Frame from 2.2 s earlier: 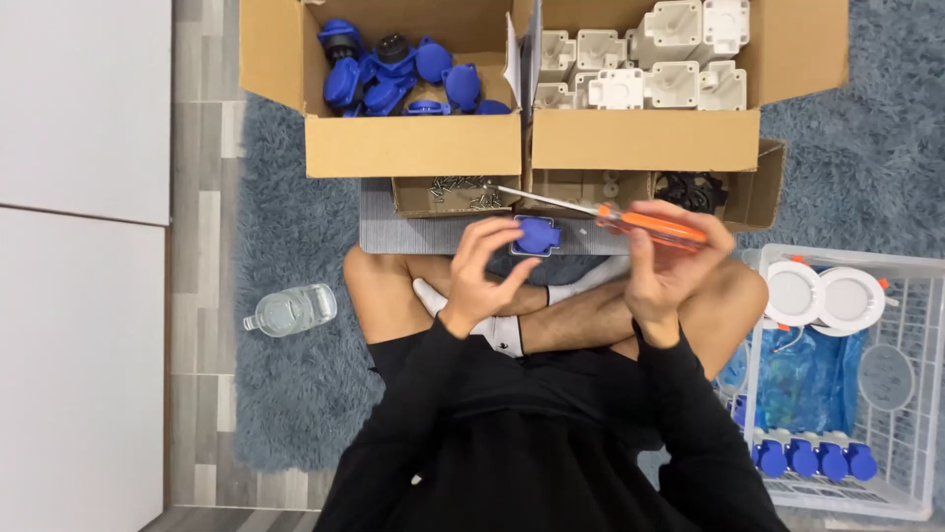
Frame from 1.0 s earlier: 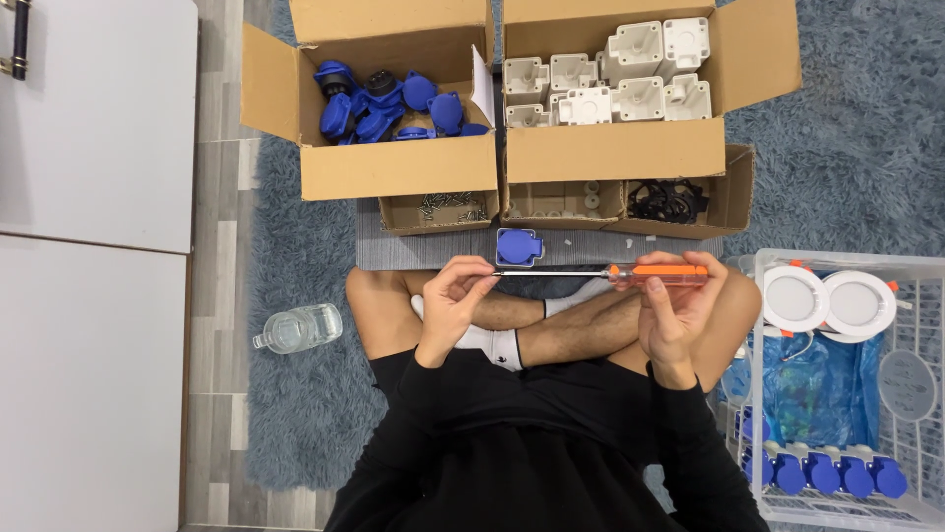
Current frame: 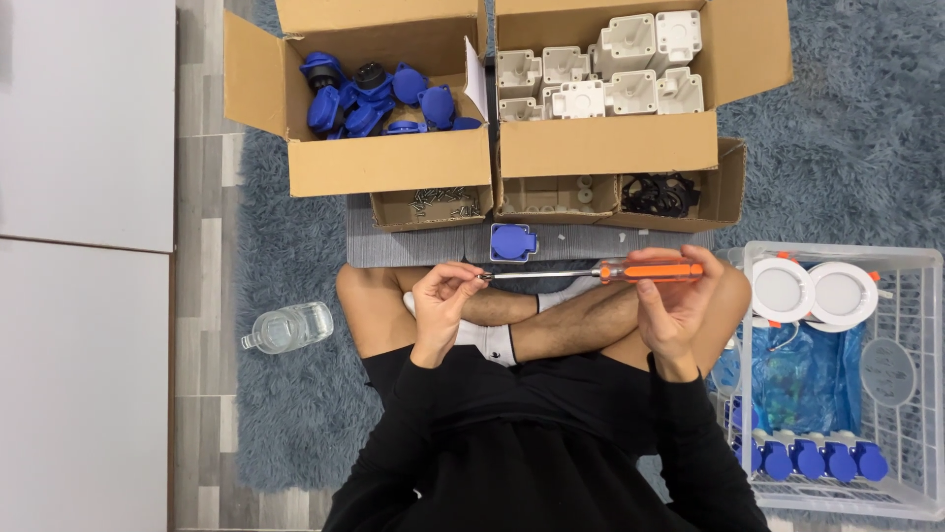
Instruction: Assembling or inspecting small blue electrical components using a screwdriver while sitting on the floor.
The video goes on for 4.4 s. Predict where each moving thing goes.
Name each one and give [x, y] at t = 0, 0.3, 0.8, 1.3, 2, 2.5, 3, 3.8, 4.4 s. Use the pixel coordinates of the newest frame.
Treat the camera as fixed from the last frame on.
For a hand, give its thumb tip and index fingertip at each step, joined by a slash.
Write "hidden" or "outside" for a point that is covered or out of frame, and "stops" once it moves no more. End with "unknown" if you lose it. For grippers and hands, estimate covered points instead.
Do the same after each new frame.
orange-handled screwdriver: [610, 272] [619, 268] [639, 252] [633, 236] [570, 240] [563, 241] [557, 238] [553, 243] [550, 244]
small metal screw: [486, 276] [495, 282] [524, 281] [532, 253] [516, 253] hidden hidden hidden hidden
left hand: [480, 277]/[473, 276] [495, 287]/[484, 288] [517, 271]/[514, 252] [520, 267]/[518, 241] [518, 267]/[515, 245] stops
right hand: [643, 275]/[693, 248] [648, 272]/[710, 229] [663, 256]/[742, 206] [654, 244]/[730, 201] [591, 259]/[609, 206] [538, 237]/[562, 192] [544, 243]/[553, 196] [528, 246]/[536, 208] [549, 261]/[537, 200]

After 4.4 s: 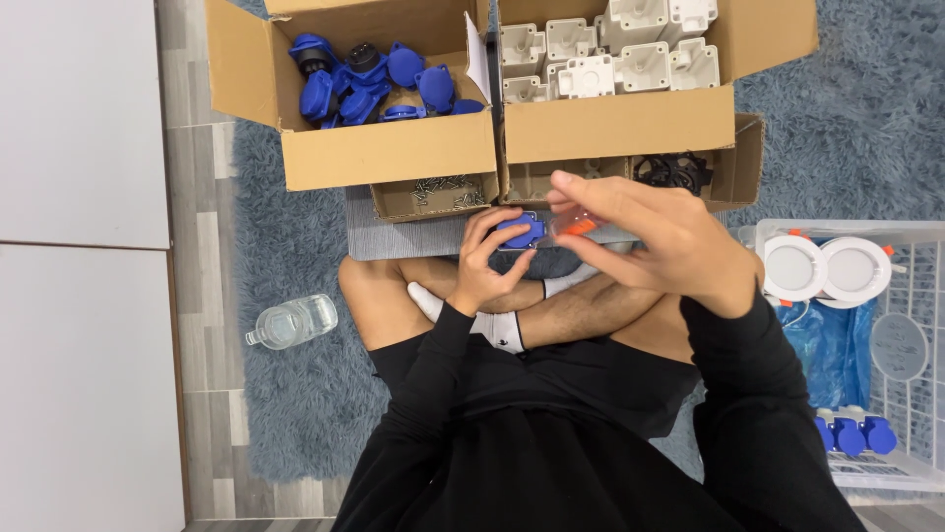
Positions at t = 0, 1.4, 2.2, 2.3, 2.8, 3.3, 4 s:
orange-handled screwdriver: [571, 225] [573, 229] [563, 239] [558, 237] [555, 245] [557, 239] [610, 233]
right hand: [569, 242]/[559, 178] [586, 253]/[556, 176] [567, 247]/[543, 208] [560, 241]/[547, 207] [558, 258]/[534, 225] [561, 252]/[543, 211] [615, 233]/[655, 196]

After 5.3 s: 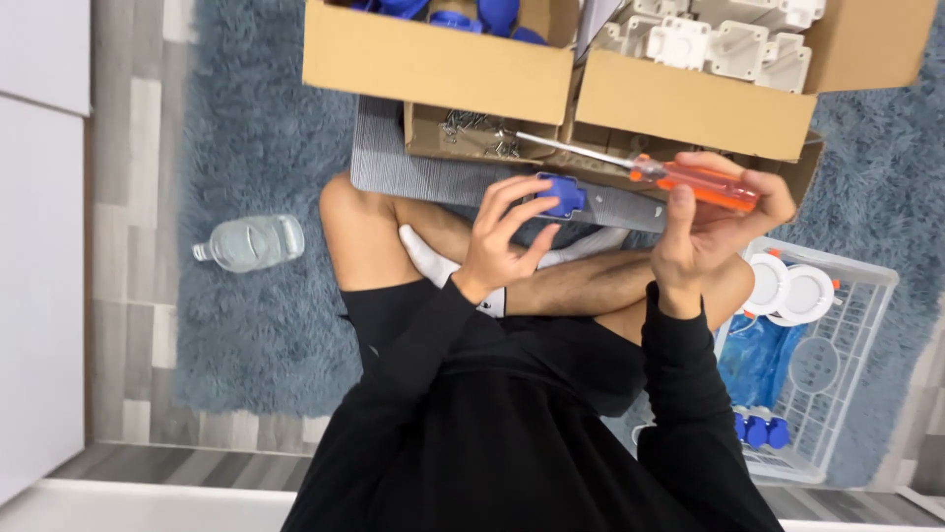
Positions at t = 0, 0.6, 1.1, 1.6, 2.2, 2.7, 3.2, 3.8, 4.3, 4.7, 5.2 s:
orange-handled screwdriver: [653, 171] [672, 222] [673, 234] [681, 245] [577, 259] [499, 228] [520, 179] [556, 168] [560, 173] [559, 180] [555, 181]
small metal screw: [506, 133] [525, 199] [529, 218] [537, 238] [546, 237] [557, 234] [577, 197] hidden hidden hidden hidden
left hand: [557, 227]/[555, 201] [525, 223]/[520, 183] [523, 229]/[532, 211] [523, 245]/[535, 234] [573, 275]/[581, 234] [520, 245]/[494, 198] [538, 205]/[512, 143] [573, 211]/[554, 138] [566, 201]/[565, 144] [568, 213]/[568, 159] [570, 203]/[569, 149]
right hand: [688, 186]/[743, 180] [715, 234]/[773, 212] [708, 245]/[761, 221] [712, 253]/[774, 233] [558, 274]/[593, 224] [555, 229]/[583, 192] [540, 216]/[569, 183] stops

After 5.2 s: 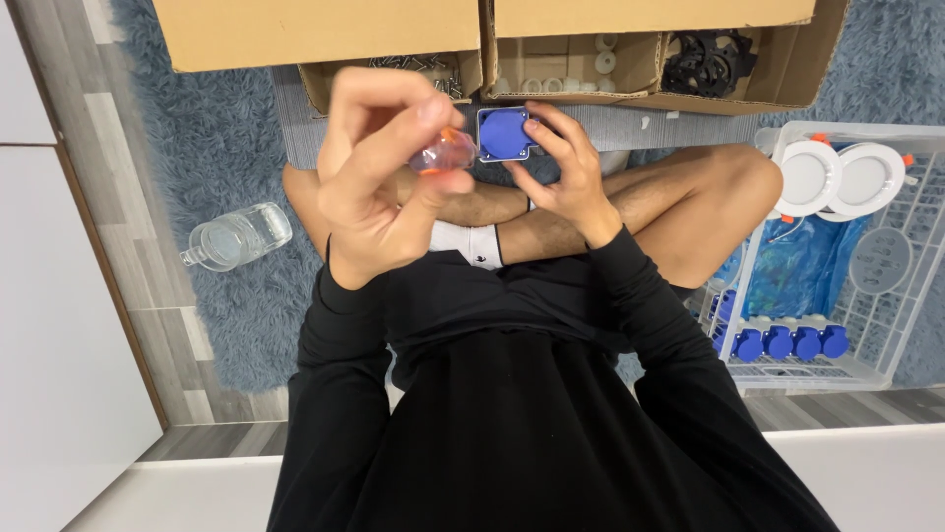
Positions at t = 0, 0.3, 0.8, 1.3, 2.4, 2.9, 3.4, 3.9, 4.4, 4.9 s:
orange-handled screwdriver: [447, 152] [458, 166] [445, 141] [474, 148] [476, 162] [484, 162] [492, 168] [492, 157] [429, 175] [365, 193]
left hand: [479, 173]/[448, 109] [489, 199]/[476, 137] [484, 164]/[477, 139] [456, 164]/[486, 111] [488, 168]/[503, 118] [474, 159]/[515, 113] [522, 213]/[515, 125] [510, 169]/[522, 113] [501, 176]/[539, 142] [420, 173]/[349, 196]

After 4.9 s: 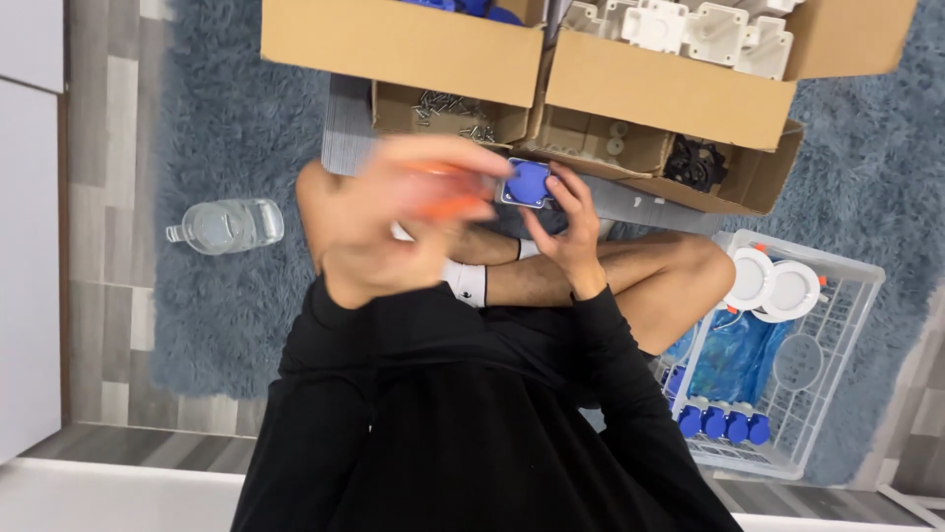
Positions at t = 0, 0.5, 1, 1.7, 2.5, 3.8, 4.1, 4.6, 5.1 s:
orange-handled screwdriver: [447, 195] [411, 112] [393, 142] [440, 272] [440, 263] [499, 157] [535, 146] [556, 161] [557, 161]
small metal screw: hidden hidden [473, 107] [543, 253] [540, 253] hidden hidden hidden hidden
left hand: [484, 192]/[453, 189] [433, 112]/[370, 105] [415, 132]/[314, 143] [445, 280]/[319, 254] [446, 265]/[319, 229] [520, 198]/[492, 116] [566, 170]/[552, 120] [578, 184]/[600, 124] [565, 173]/[596, 114]
right hand: [525, 208]/[551, 177] [523, 206]/[551, 178] [525, 206]/[553, 174] [549, 256]/[539, 242] [547, 260]/[546, 247] [513, 220]/[527, 231] [513, 223]/[524, 234] [512, 221]/[518, 223] [513, 221]/[519, 225]

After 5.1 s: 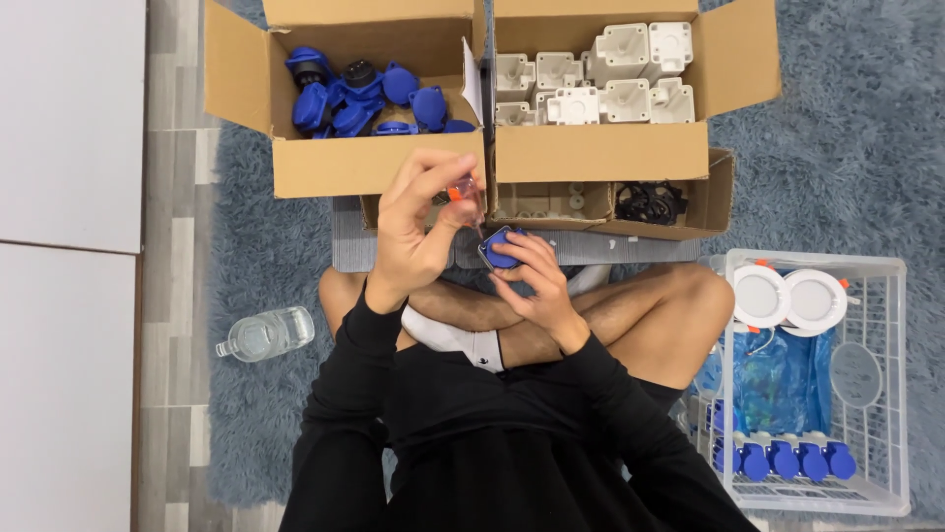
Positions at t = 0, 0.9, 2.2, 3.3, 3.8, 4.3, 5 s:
left hand: [476, 202]/[478, 157] [465, 200]/[473, 157] [475, 197]/[463, 147] [445, 195]/[465, 153] [453, 198]/[466, 157] [484, 211]/[468, 158] [468, 202]/[464, 148]

